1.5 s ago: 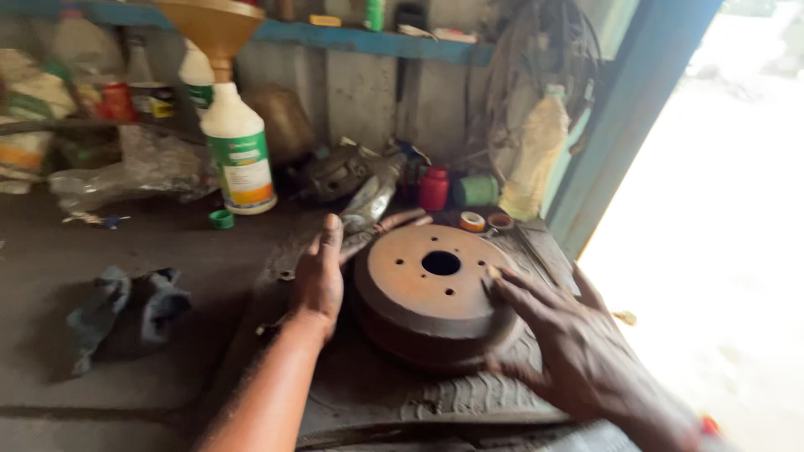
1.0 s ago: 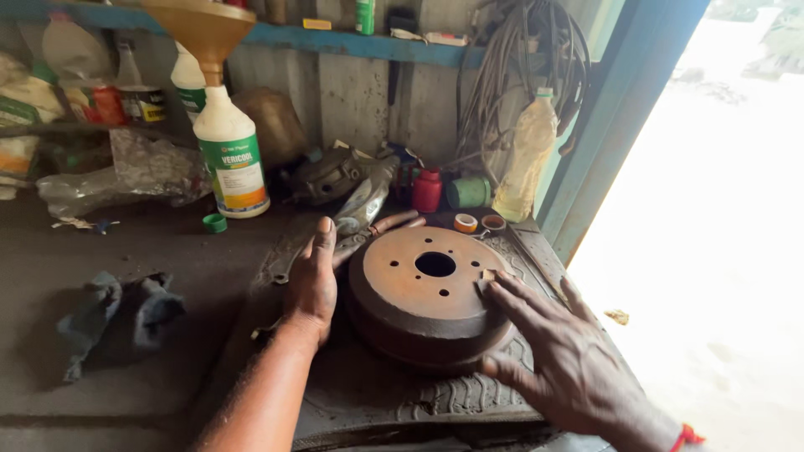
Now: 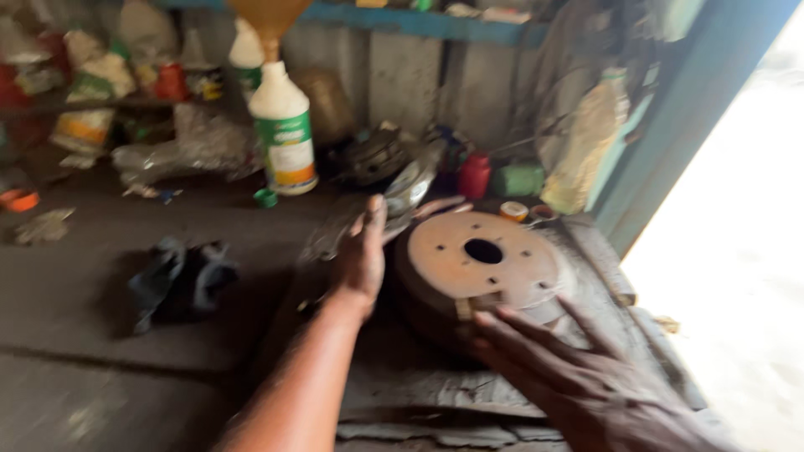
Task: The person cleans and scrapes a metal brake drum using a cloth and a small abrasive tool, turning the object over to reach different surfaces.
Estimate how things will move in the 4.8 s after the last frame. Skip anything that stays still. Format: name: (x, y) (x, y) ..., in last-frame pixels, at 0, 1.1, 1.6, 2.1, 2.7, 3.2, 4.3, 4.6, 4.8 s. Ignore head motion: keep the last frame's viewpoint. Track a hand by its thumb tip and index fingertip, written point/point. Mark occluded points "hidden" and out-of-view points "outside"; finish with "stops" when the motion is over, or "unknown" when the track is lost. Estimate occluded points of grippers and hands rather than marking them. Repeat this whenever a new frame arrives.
rusty metal brake drum: (480, 280) (478, 277) (474, 281) (472, 277) (474, 281) (472, 280) (461, 282) stops
small piece of sandpaper: (477, 306) (486, 293) (562, 278) (547, 259) (545, 282) (554, 260) (607, 257) (555, 268) (556, 268)
left hand: (375, 202)/(385, 204) (367, 197)/(379, 202) (369, 201)/(380, 206) (370, 198)/(369, 203) (373, 200)/(378, 205) (369, 198)/(376, 202) (367, 202)/(363, 210) stops
right hand: (522, 437)/(487, 326) (502, 421)/(482, 316) (553, 362)/(567, 268) (541, 302)/(550, 244) (536, 330)/(545, 270) (575, 268)/(565, 252) (594, 260)/(603, 238) (567, 267)/(556, 256) (570, 270)/(558, 260)

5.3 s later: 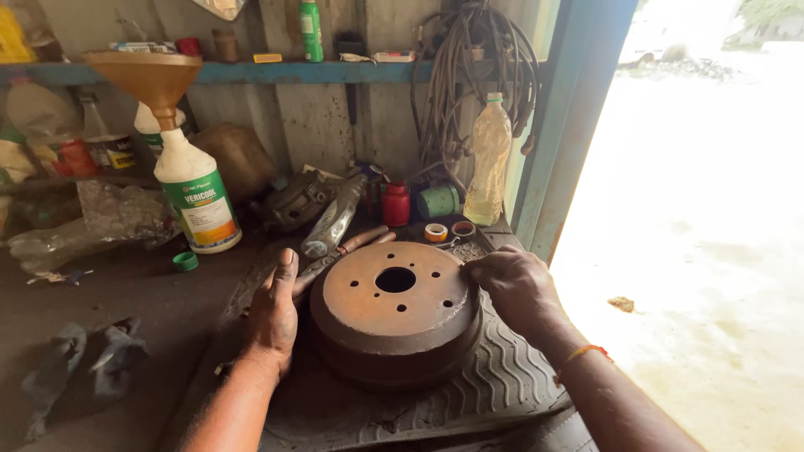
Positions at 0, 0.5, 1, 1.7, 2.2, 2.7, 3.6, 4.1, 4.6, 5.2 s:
small piece of sandpaper: (467, 272) (465, 292) (462, 308) (470, 297) (467, 304) (498, 271) (452, 279) (456, 294) (450, 303) (497, 273)
left hand: (281, 253)/(289, 256) (279, 256)/(285, 258) (278, 255)/(289, 254) (280, 254)/(291, 257) (321, 250)/(295, 232) (478, 349)/(436, 242) (439, 361)/(391, 251) (447, 364)/(399, 255) (449, 367)/(396, 257) (434, 369)/(419, 254)
right hand: (475, 274)/(468, 268) (477, 287)/(469, 282) (475, 302)/(470, 295) (475, 298)/(471, 294) (474, 293)/(468, 298) (507, 274)/(501, 272) (461, 277)/(454, 277) (464, 292)/(461, 291) (453, 302)/(455, 308) (495, 272)/(489, 268)

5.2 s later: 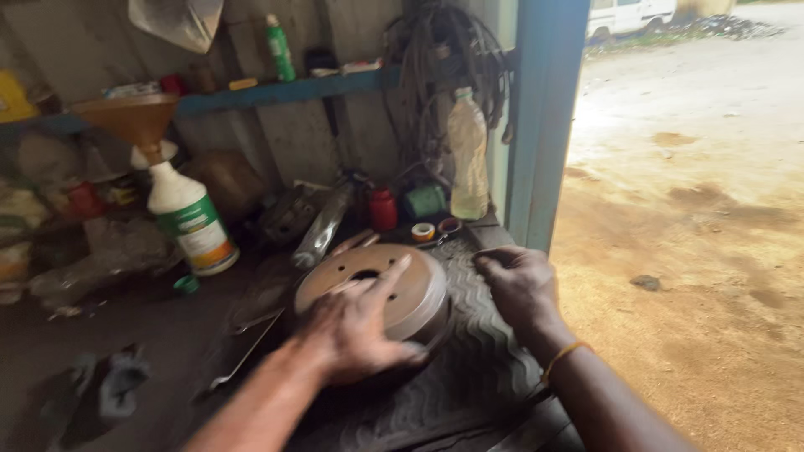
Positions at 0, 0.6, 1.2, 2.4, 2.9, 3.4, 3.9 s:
small piece of sandpaper: (479, 259) (431, 281) (417, 296) (356, 334) (349, 335) (405, 307) (441, 277)
left hand: (418, 358)/(396, 249) (420, 343)/(367, 252) (422, 334)/(368, 246) (297, 260)/(303, 233) (293, 267)/(304, 234) (306, 270)/(314, 237) (435, 308)/(362, 249)
right hand: (475, 258)/(471, 255) (432, 280)/(430, 281) (430, 308)/(424, 307) (395, 378)/(370, 361) (393, 376)/(350, 353) (433, 306)/(415, 301) (447, 275)/(443, 269)

